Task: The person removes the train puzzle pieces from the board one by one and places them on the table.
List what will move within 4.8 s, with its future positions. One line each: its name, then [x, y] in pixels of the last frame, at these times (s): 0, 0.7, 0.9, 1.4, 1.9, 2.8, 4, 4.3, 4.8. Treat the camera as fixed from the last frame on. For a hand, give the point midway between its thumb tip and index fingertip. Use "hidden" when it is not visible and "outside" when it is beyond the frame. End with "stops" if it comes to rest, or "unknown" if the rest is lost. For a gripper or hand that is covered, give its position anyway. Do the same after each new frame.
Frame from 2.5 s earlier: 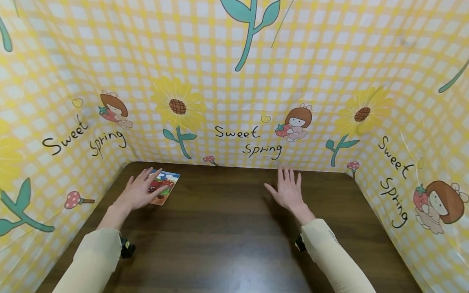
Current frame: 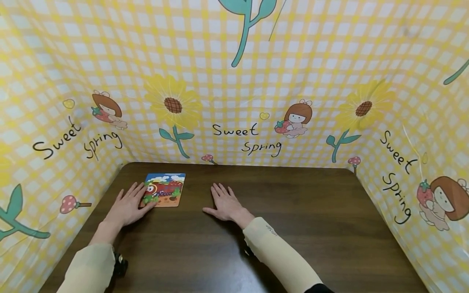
train puzzle board: [163, 190] [172, 192] [174, 192] [183, 194] [187, 196] [202, 201] [214, 204] [216, 204] [218, 206]
red and white puzzle piece: [177, 181] [185, 182] [188, 183] [196, 185] [200, 187] [215, 191] [227, 194] [230, 194] [232, 195]
blue, white and green puzzle piece: [166, 179] [174, 181] [176, 182] [185, 184] [189, 185] [204, 189] [215, 192] [218, 193] [220, 194]
left hand: [146, 193] [155, 196] [158, 196] [166, 199] [170, 200] [184, 204] [195, 207] [198, 207] [200, 209]

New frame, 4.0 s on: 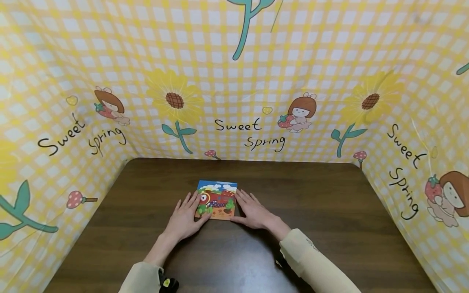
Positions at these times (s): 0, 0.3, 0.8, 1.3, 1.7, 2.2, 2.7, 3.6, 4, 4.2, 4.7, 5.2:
left hand: [198, 202] [201, 203] [204, 204] [205, 202] [211, 198] [211, 197] unknown

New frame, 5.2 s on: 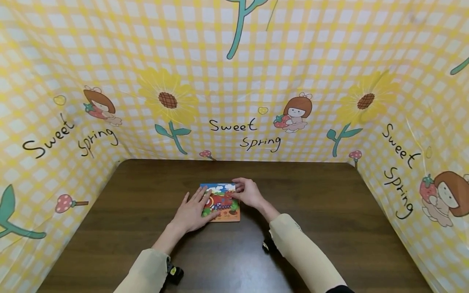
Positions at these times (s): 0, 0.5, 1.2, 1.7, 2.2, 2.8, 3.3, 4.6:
red and white puzzle piece: [232, 190] [231, 190] [231, 190] [231, 189] [230, 189] [230, 189] [230, 188] [246, 185]
right hand: [223, 187] [225, 187] [225, 188] [225, 188] [224, 187] [225, 187] [224, 186] [242, 182]

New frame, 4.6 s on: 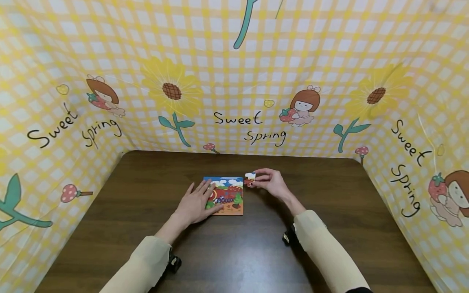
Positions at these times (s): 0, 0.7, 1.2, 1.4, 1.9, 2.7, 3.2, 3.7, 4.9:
red and white puzzle piece: [250, 179] [266, 182] [277, 185] [282, 185] [288, 187] [288, 187] [287, 187] hidden [287, 187]
right hand: [246, 177] [261, 180] [273, 182] [277, 183] [283, 184] [283, 186] [284, 182] [261, 175] [223, 182]

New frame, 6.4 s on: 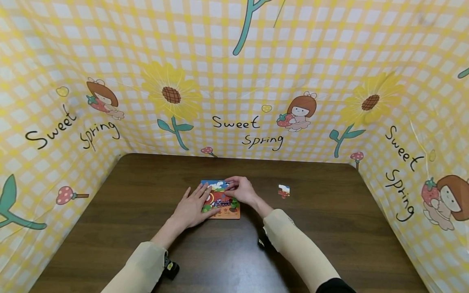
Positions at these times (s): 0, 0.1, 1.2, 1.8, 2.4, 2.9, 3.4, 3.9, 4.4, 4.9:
blue, white and green puzzle piece: [221, 186] [221, 186] [219, 186] [219, 186] [225, 183] [239, 184] [252, 186] [265, 185] [270, 187] [270, 188]
right hand: [217, 186] [216, 186] [215, 184] [215, 184] [220, 183] [234, 183] [247, 185] [259, 185] [265, 186] [266, 187]

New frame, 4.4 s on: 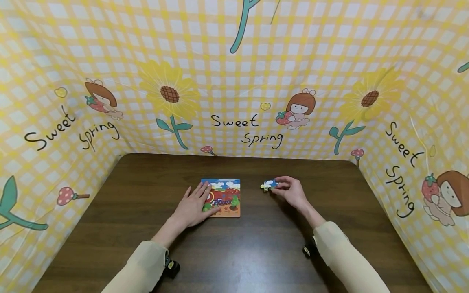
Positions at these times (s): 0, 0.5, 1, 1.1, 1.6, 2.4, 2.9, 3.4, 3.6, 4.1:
right hand: [265, 185] [266, 185] [266, 185] [266, 185] [266, 187] [265, 189] [265, 188] [265, 185] [262, 183] [241, 178]

